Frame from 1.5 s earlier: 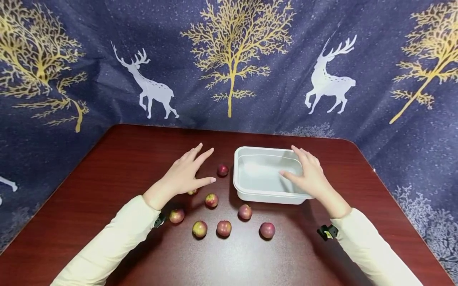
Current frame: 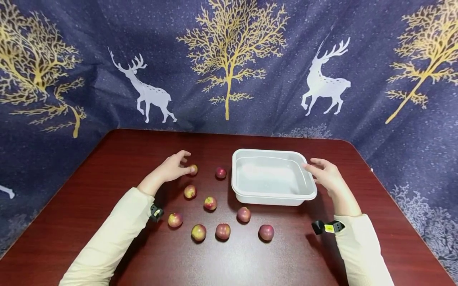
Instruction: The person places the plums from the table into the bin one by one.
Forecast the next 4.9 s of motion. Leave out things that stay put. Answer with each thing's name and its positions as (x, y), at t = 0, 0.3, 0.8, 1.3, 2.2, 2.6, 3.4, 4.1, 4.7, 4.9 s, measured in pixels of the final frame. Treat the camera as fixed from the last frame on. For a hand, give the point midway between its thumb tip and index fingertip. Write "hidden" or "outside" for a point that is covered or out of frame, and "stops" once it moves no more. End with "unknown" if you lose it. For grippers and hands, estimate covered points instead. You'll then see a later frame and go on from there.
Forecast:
red and yellow plum: (193, 170) (193, 170) (193, 170) (194, 170) (194, 170) (195, 170) (197, 164) (208, 160) (218, 155) (224, 155)
left hand: (190, 161) (190, 161) (193, 166) (194, 167) (194, 168) (195, 167) (196, 160) (205, 156) (215, 151) (221, 150)
right hand: (308, 161) (306, 166) (307, 169) stops

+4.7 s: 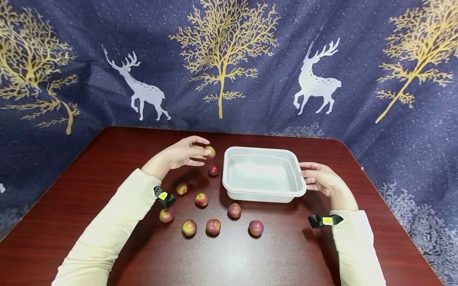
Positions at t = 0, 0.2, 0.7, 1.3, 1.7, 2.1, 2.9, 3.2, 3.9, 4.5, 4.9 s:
red and yellow plum: (210, 153) (215, 152) (227, 153) (243, 156) (251, 159) (256, 163) (263, 167) (266, 168) (266, 170) (280, 181) (280, 181)
left hand: (207, 148) (213, 148) (228, 149) (243, 152) (250, 156) (254, 159) (260, 165) (261, 168) (263, 172) stops

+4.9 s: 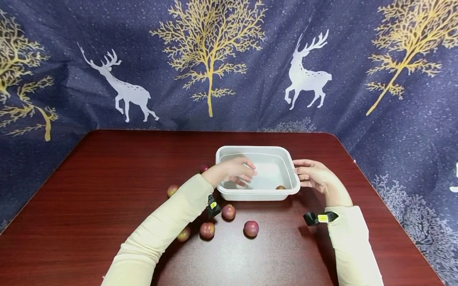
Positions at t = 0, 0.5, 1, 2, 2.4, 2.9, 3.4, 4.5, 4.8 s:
left hand: (255, 172) (254, 168) (254, 163) (259, 196) (259, 211) (255, 226) (252, 235) (250, 234) (251, 230)

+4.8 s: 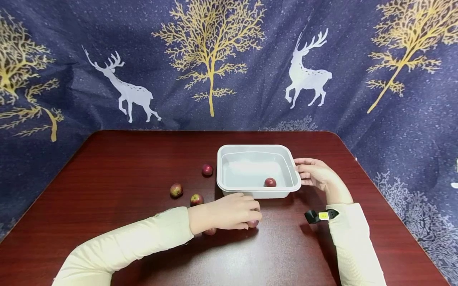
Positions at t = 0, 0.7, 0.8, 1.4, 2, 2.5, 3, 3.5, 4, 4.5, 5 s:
purplish red plum: (253, 222) (258, 215) (259, 214) (265, 202) (263, 191) (261, 179) (261, 165) (259, 161) (259, 161) (259, 168) (258, 172)
left hand: (252, 227) (261, 220) (262, 218) (266, 202) (264, 189) (260, 176) (260, 163) (260, 158) (260, 158) (261, 165) (260, 170)

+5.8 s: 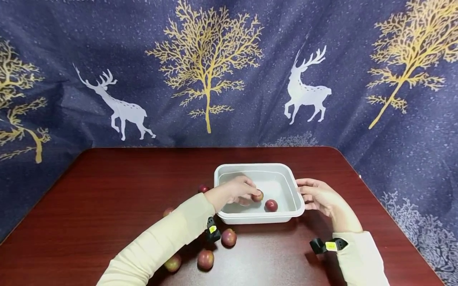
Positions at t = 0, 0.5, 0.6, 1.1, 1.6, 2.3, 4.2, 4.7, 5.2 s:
left hand: (258, 192) (257, 187) (257, 186) (256, 177) (248, 167) (233, 168) (211, 181) (208, 190) (205, 189)

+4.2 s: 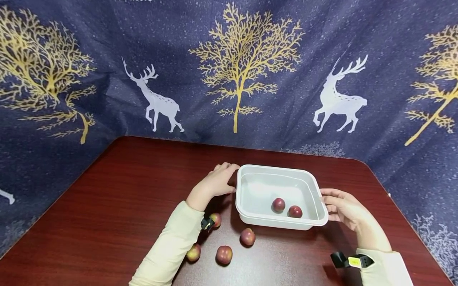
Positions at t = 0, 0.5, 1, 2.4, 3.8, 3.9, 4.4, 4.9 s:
dark red plum: hidden hidden hidden hidden (244, 167) (246, 166) (249, 169) (256, 175)
left hand: (236, 179) (232, 188) (229, 186) (229, 176) (247, 167) (248, 167) (249, 167) (256, 173)

